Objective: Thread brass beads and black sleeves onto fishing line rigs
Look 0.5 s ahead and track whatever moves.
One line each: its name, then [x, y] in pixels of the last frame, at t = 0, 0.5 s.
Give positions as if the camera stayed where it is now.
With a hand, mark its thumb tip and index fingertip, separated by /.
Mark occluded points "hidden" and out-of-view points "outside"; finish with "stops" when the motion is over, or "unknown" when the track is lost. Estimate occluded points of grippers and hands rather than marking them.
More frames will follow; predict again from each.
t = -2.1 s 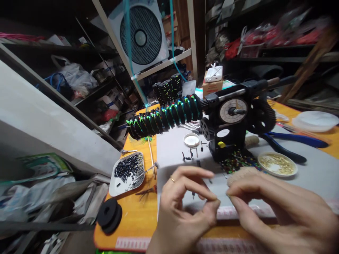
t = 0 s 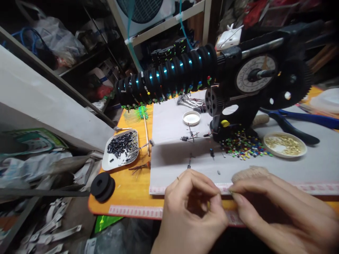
left hand: [209, 196]/[215, 200] [195, 185]/[205, 193]
right hand: [234, 189]/[232, 196] [222, 200]/[224, 196]

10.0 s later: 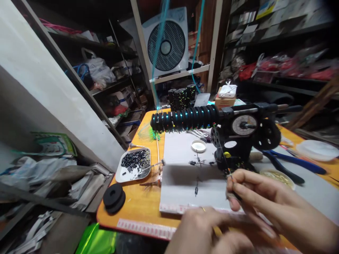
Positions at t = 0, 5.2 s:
fishing line rig with black sinker: [236, 195] outside
right hand: [225, 185]/[225, 196] outside

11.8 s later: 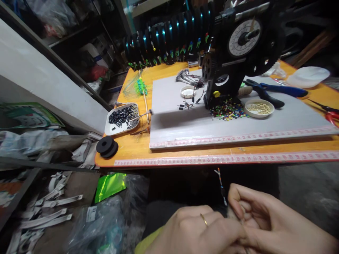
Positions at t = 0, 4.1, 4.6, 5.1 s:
fishing line rig with black sinker: [224, 199] [223, 185] [214, 177] [218, 180]
left hand: [253, 248]/[250, 243] [221, 190]/[227, 193] [217, 181]/[215, 184] [217, 185]/[220, 187]

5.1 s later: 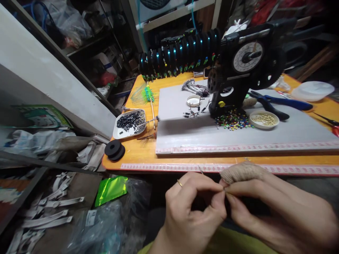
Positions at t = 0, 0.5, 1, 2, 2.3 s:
left hand: [223, 193]/[227, 196] [217, 194]/[217, 195] [228, 189]/[217, 193] [216, 194]/[226, 199] [223, 194]/[222, 195]
right hand: [228, 190]/[225, 200] [228, 193]/[216, 191] unknown

